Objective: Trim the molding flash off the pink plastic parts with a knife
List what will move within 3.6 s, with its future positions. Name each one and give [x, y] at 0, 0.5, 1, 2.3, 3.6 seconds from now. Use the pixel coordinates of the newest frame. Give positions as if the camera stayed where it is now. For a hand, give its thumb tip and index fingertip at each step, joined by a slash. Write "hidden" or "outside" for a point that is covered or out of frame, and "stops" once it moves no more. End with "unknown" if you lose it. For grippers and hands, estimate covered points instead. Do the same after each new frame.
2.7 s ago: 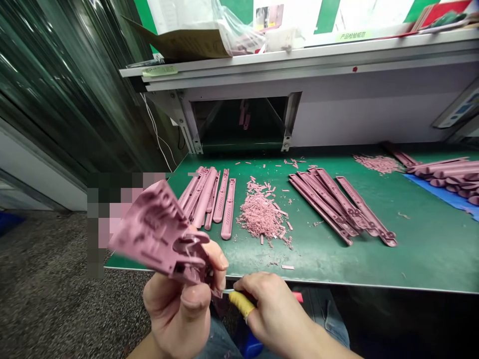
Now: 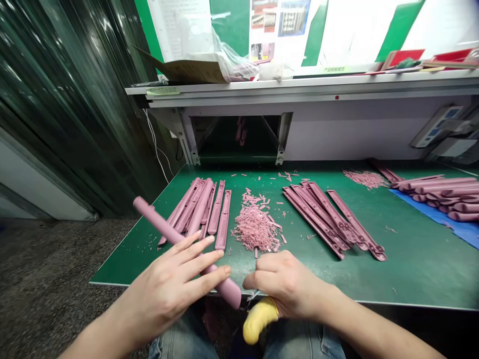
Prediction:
red-handled trimming knife: [260, 291] [276, 302] hidden [253, 323] [336, 220]
long pink plastic shell: [187, 250] [194, 280] [206, 263] [216, 255] [221, 220]
left hand: [203, 283]/[229, 272] [192, 292]/[226, 281] [207, 244]/[213, 239] [219, 239]/[222, 237] [235, 195]/[232, 194]
right hand: [249, 321]/[249, 291] [266, 322]/[263, 313] unknown

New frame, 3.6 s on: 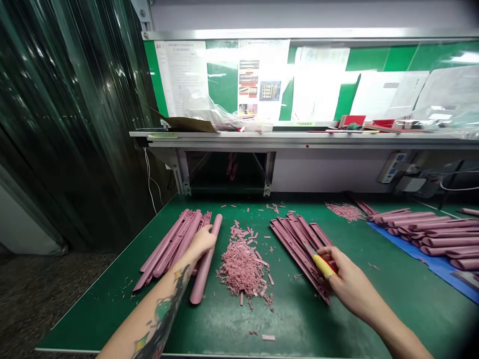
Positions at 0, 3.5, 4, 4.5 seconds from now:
red-handled trimming knife: [318, 259] [249, 291] [230, 340] [247, 304]
long pink plastic shell: [207, 257] [185, 246] stops
long pink plastic shell with rounded tip: hidden [216, 337] [215, 340] [206, 333]
left hand: [222, 230]/[220, 228] [224, 312]/[227, 304] [224, 295]/[226, 292] [218, 286]/[221, 279]
right hand: [322, 265]/[317, 258] [238, 301]/[246, 303] outside/[239, 354] [243, 346]/[239, 313]

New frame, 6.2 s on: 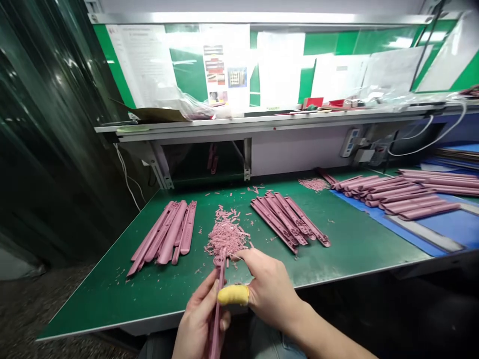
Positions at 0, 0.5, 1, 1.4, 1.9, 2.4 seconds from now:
red-handled trimming knife: [239, 259] [327, 281] [337, 319] [232, 323] [223, 285] [231, 262]
long pink plastic shell with rounded tip: [218, 309] [229, 275] [240, 238] [143, 283] [127, 248] [174, 275]
right hand: [223, 287]/[237, 264] [343, 283]/[334, 265] [331, 322]/[318, 302] [234, 331]/[231, 334] [201, 304]/[203, 288] [228, 263]/[224, 273]

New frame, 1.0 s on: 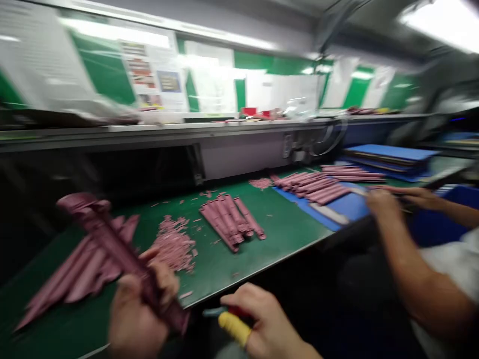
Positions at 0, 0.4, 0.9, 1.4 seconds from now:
red-handled trimming knife: [232, 313] outside [110, 320] [127, 288]
long pink plastic shell with rounded tip: [127, 259] outside outside [36, 330]
left hand: [133, 281]/[157, 260] outside/[14, 337] outside [68, 328]/[95, 297]
right hand: [224, 319]/[220, 303] outside [68, 357]/[84, 333] [116, 291]/[120, 303]

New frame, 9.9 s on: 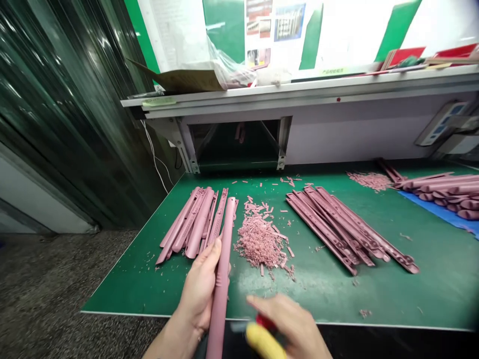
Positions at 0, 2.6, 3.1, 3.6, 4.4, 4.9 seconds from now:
red-handled trimming knife: hidden [263, 243] [260, 249] [254, 257] [268, 312] [286, 323]
long pink plastic shell with rounded tip: [223, 274] [229, 232] stops
long pink plastic shell: hidden [241, 278] [238, 279] [234, 280] [177, 277] [193, 266]
left hand: [223, 236]/[226, 245] [240, 277]/[241, 260] unknown

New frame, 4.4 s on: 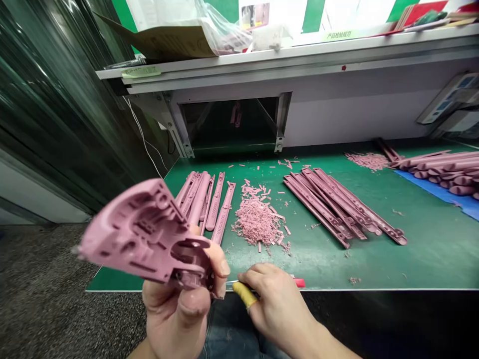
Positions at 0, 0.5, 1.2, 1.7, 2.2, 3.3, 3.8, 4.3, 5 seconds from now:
red-handled trimming knife: [266, 284] [283, 292] [274, 265] [267, 263] [261, 242] [241, 286] [234, 302] [267, 270] [302, 236]
long pink plastic shell: [168, 249] [190, 244] [179, 230] [211, 281] [217, 281] [217, 249] [218, 251] [217, 243] [277, 221]
left hand: [200, 288]/[186, 230] [210, 250]/[195, 226] [197, 270]/[232, 256] [213, 288]/[233, 265] [226, 279]/[232, 248] [218, 213]/[221, 224] [213, 220]/[229, 212] [224, 220]/[221, 212] [245, 202]/[242, 198]
right hand: [243, 286]/[239, 289] [243, 291]/[246, 294] [257, 270]/[269, 279] [258, 265]/[266, 267] [255, 251]/[263, 261] [211, 345]/[239, 304] [214, 354]/[239, 316] unknown

